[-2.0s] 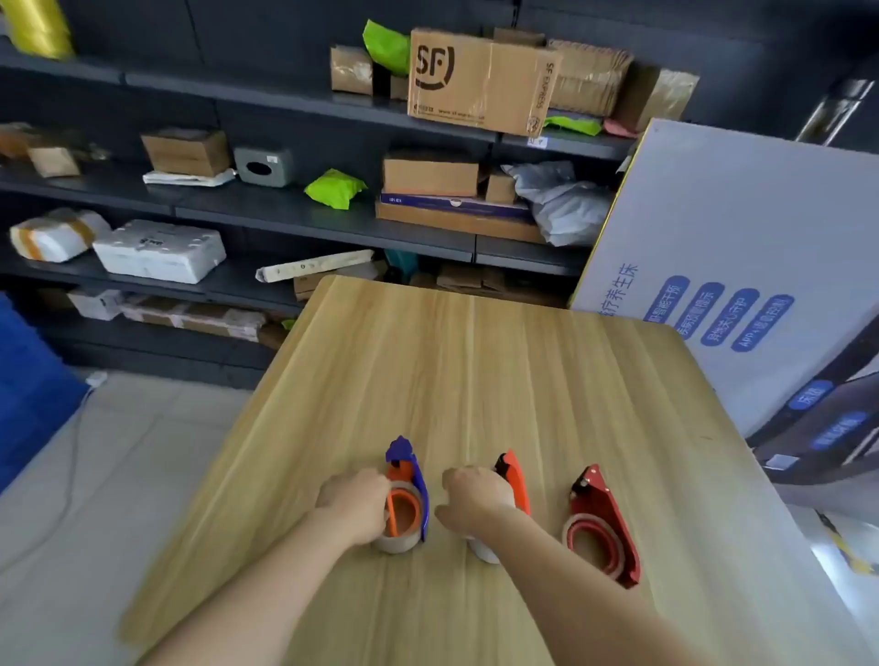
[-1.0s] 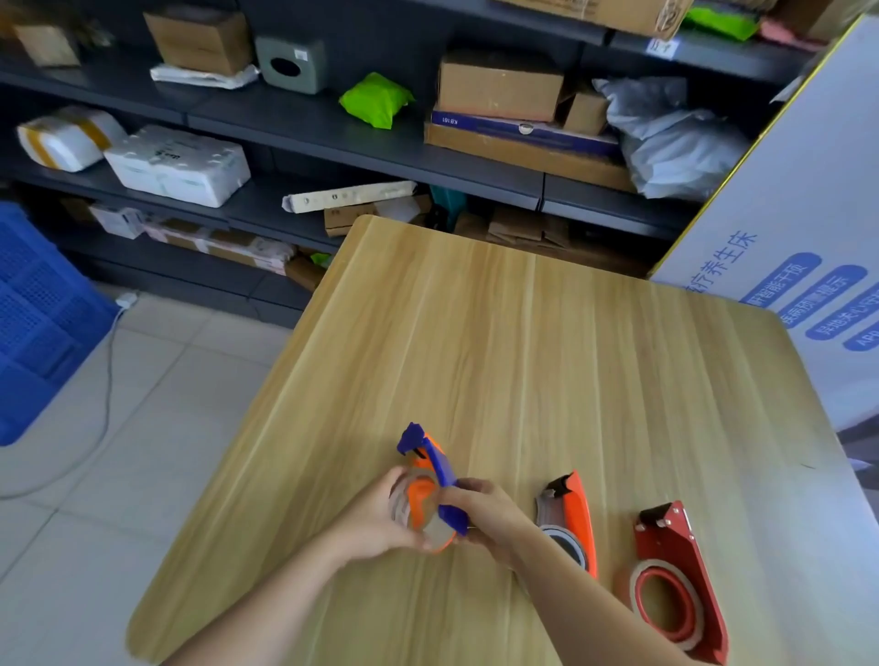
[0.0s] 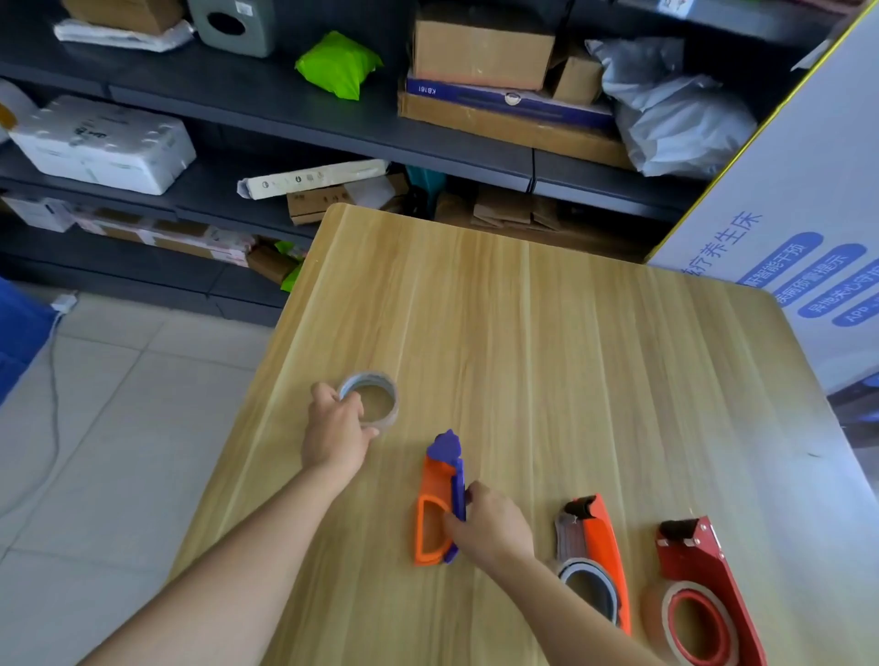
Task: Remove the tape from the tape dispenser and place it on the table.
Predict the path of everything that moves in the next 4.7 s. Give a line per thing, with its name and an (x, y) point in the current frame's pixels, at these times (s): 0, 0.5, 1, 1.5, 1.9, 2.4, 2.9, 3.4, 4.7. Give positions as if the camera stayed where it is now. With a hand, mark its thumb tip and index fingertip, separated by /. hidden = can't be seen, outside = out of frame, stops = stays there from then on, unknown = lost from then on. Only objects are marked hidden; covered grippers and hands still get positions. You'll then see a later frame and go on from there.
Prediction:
orange and grey tape dispenser: (592, 563) (592, 563) (592, 563) (602, 559) (634, 544) (641, 527) (666, 507) (677, 488) (656, 477)
thin beige tape roll: (368, 401) (388, 361) stops
thin whitish tape roll: (585, 593) (585, 593) (585, 593) (595, 599) (622, 589) (614, 568) (643, 546) (640, 517) (631, 518)
left hand: (372, 423)/(357, 417) (395, 401)/(391, 364) (552, 546)/(537, 509) (625, 653)/(581, 545) (657, 634)/(616, 538) (609, 556)/(628, 517) (672, 575)/(648, 513) (665, 539)/(637, 495) (662, 547)/(636, 454)
right hand: (452, 514)/(464, 515) (439, 494)/(467, 481) (599, 528)/(614, 510) (614, 599)/(604, 571) (639, 571)/(625, 576) (648, 561)/(628, 563) (649, 518)/(629, 529) (653, 494)/(630, 499) (668, 530)/(630, 492)

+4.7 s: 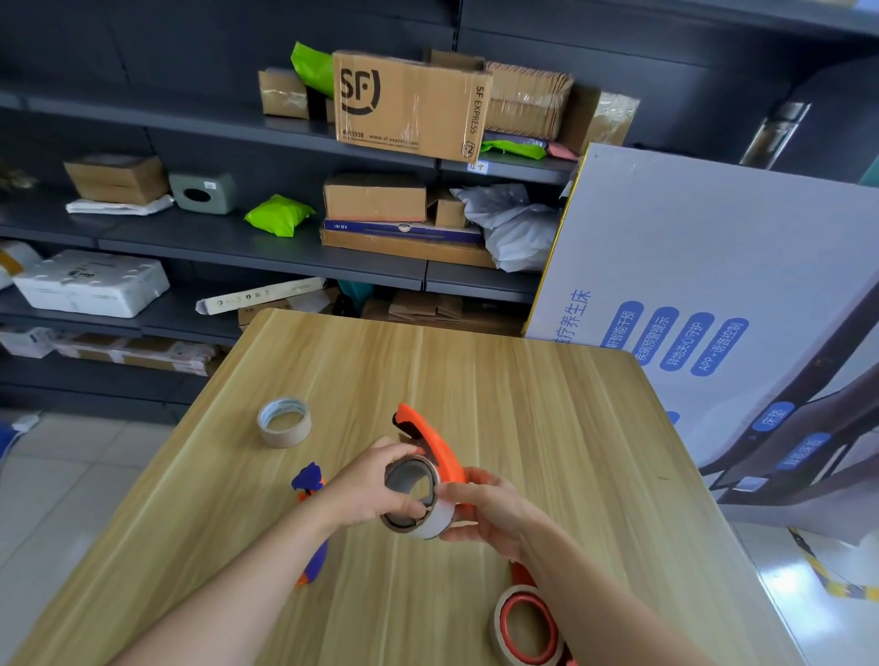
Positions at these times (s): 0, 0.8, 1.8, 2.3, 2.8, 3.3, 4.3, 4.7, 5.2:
orange and grey tape dispenser: (431, 460) (420, 453) (433, 439) (434, 442) (434, 462) (429, 508) (409, 522) (425, 540) (425, 540)
red tape dispenser: (527, 604) (527, 604) (527, 604) (527, 604) (527, 604) (527, 604) (527, 604) (527, 604) (553, 591)
thin whitish tape roll: (418, 497) (421, 490) (412, 452) (403, 444) (410, 461) (396, 447) (397, 431) stops
left hand: (430, 511)/(425, 449) (430, 505)/(424, 455) (407, 446)/(405, 435) (391, 436)/(387, 435) (397, 466)/(397, 465) (384, 460)/(382, 460) (389, 443)/(392, 439) (427, 460)/(428, 457) (555, 651)/(518, 574)
right hand: (434, 497)/(436, 488) (434, 455)/(417, 464) (418, 461)/(411, 444) (435, 454)/(425, 446) (449, 435)/(441, 478) (445, 501)/(458, 521) (438, 542)/(447, 566) (458, 531)/(470, 540) (556, 611)/(562, 596)

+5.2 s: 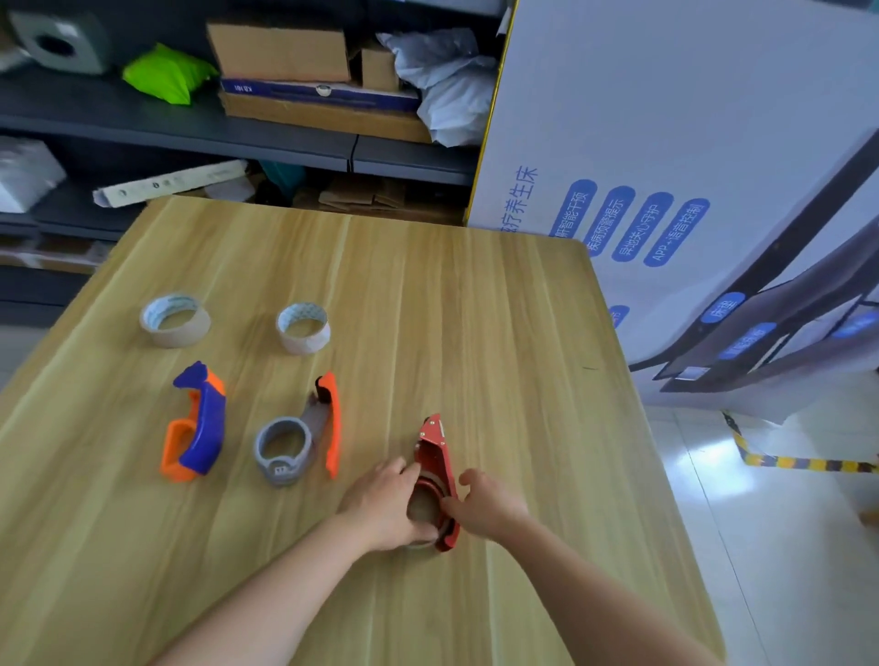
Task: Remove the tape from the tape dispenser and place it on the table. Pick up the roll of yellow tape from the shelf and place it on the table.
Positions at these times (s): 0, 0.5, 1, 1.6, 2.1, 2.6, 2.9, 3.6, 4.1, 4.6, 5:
red tape dispenser: (437, 478) (449, 475) (433, 480) (433, 472) (430, 470) (419, 506) (419, 506) hidden hidden hidden hidden
thin tape roll with red core: (424, 511) (427, 500) (409, 378) (412, 349) (416, 353) (416, 353) (416, 353) hidden hidden hidden hidden
left hand: (439, 529)/(418, 463) (447, 534)/(413, 449) (426, 402)/(384, 341) (411, 354)/(397, 346) (374, 370)/(381, 358) (242, 436)/(248, 419) (22, 540)/(42, 509) outside outside outside outside
right hand: (446, 495)/(460, 480) (470, 493)/(461, 495) (446, 466)/(466, 477) (441, 442)/(452, 457) (439, 440)/(454, 434) (356, 453)/(363, 416) (215, 485)/(206, 443) outside outside outside outside

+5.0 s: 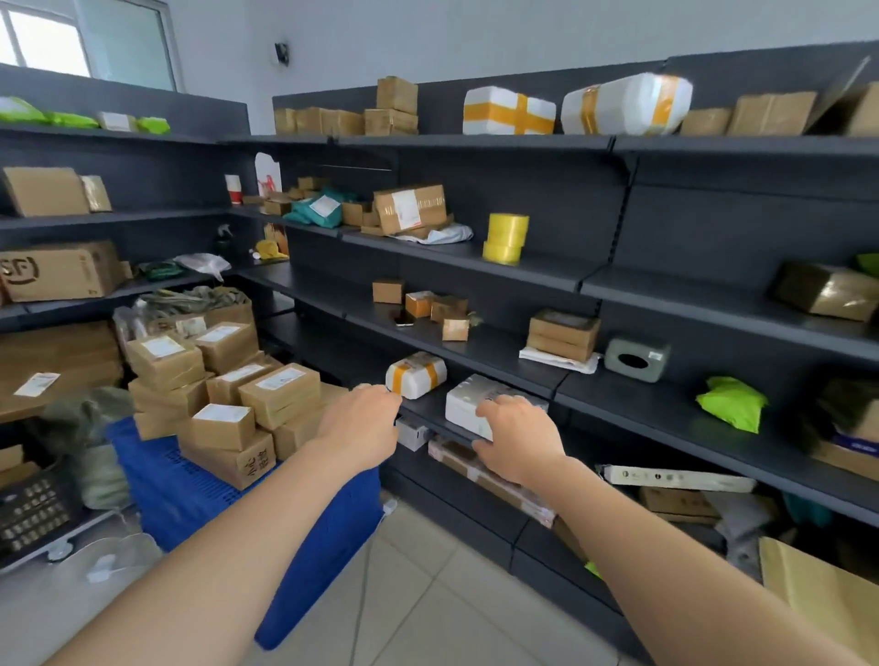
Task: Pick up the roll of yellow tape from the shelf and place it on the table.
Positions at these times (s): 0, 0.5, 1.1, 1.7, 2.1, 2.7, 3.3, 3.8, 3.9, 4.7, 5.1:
yellow tape roll: (508, 224) (508, 224) (508, 224) (510, 224) (513, 230) (510, 229) (509, 254) (511, 249) (514, 247) (539, 273) (550, 308)
stack of two yellow tape rolls: (504, 249) (504, 249) (504, 249) (504, 249) (503, 251) (502, 242) (506, 222) (509, 216) (511, 211) (536, 228) (546, 258)
left hand: (393, 419)/(395, 404) (422, 318)/(425, 309) (475, 254)/(473, 248) (489, 214)/(485, 208) (499, 204)/(495, 224) (499, 220)/(499, 213) (503, 242)/(496, 221) (504, 229)/(494, 220) (507, 227)/(496, 215) (523, 242)/(532, 233) (524, 266)/(555, 266)
right hand: (470, 433)/(477, 409) (478, 331)/(486, 319) (513, 261)/(518, 252) (514, 210)/(529, 223) (520, 209)/(524, 228) (511, 224)/(518, 217) (500, 235)/(520, 225) (506, 227)/(525, 218) (509, 224)/(528, 212) (538, 237)/(552, 232) (540, 259)/(578, 270)

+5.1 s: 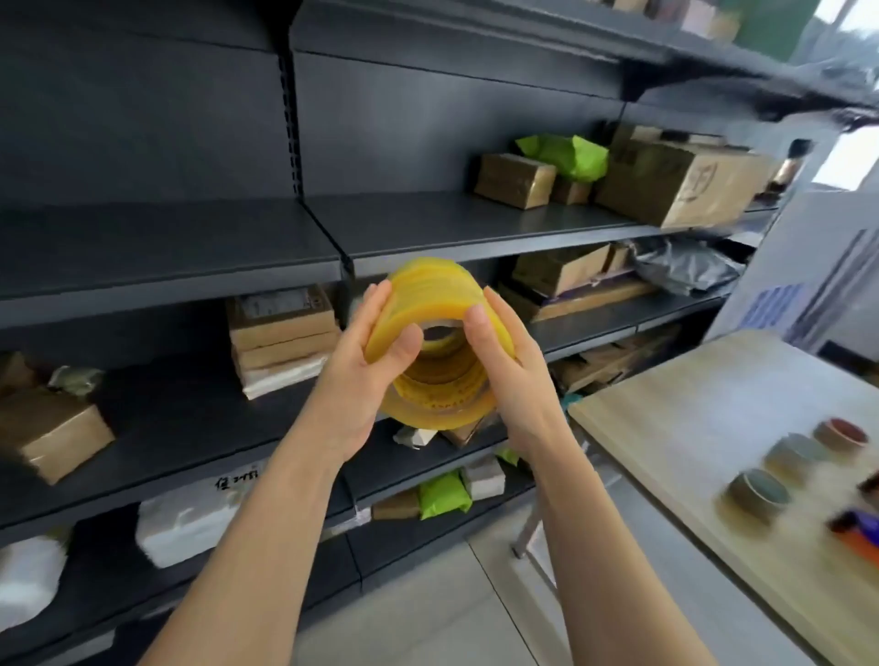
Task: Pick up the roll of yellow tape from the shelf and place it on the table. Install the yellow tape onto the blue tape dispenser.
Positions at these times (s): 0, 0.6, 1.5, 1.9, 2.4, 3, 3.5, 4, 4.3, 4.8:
yellow tape roll: (438, 364) outside outside outside outside outside outside outside outside outside
stack of two yellow tape rolls: (431, 282) (844, 453) outside outside outside outside (854, 650) stops
left hand: (428, 334)/(397, 277) outside/(830, 444) outside outside outside outside/(870, 613) outside outside outside outside
right hand: (463, 302)/(473, 278) outside outside outside outside outside outside outside outside outside

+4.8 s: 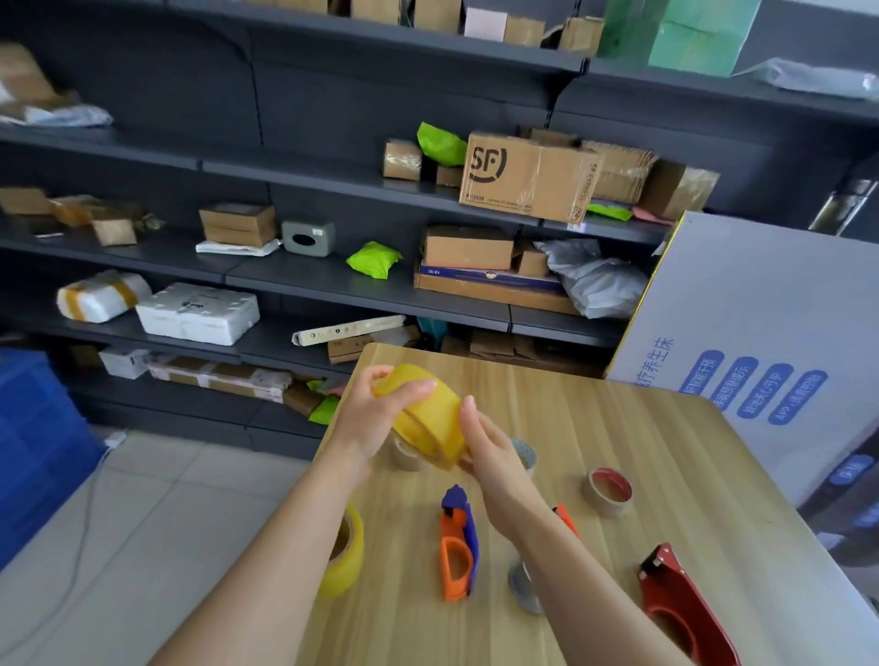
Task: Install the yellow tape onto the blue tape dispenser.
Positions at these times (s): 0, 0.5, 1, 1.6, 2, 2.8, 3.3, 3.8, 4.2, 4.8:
yellow tape roll: (424, 413) (428, 400) (443, 391) (460, 387) (469, 391) (466, 393) (466, 387) (466, 390) (469, 397) (464, 371)
left hand: (434, 383)/(406, 372) (423, 331)/(429, 341) (448, 331)/(451, 364) (469, 329)/(464, 358) (461, 342)/(471, 336) (464, 353)/(465, 337) (470, 338)/(471, 329) (484, 377)/(466, 332) (464, 339)/(469, 339) (478, 359)/(460, 311)
right hand: (463, 396)/(430, 415) (434, 387)/(414, 388) (445, 390)/(424, 365) (465, 377)/(443, 356) (466, 371)/(448, 367) (477, 366)/(449, 374) (468, 358)/(456, 366) (471, 359)/(447, 367) (469, 370)/(449, 370) (476, 352)/(461, 363)

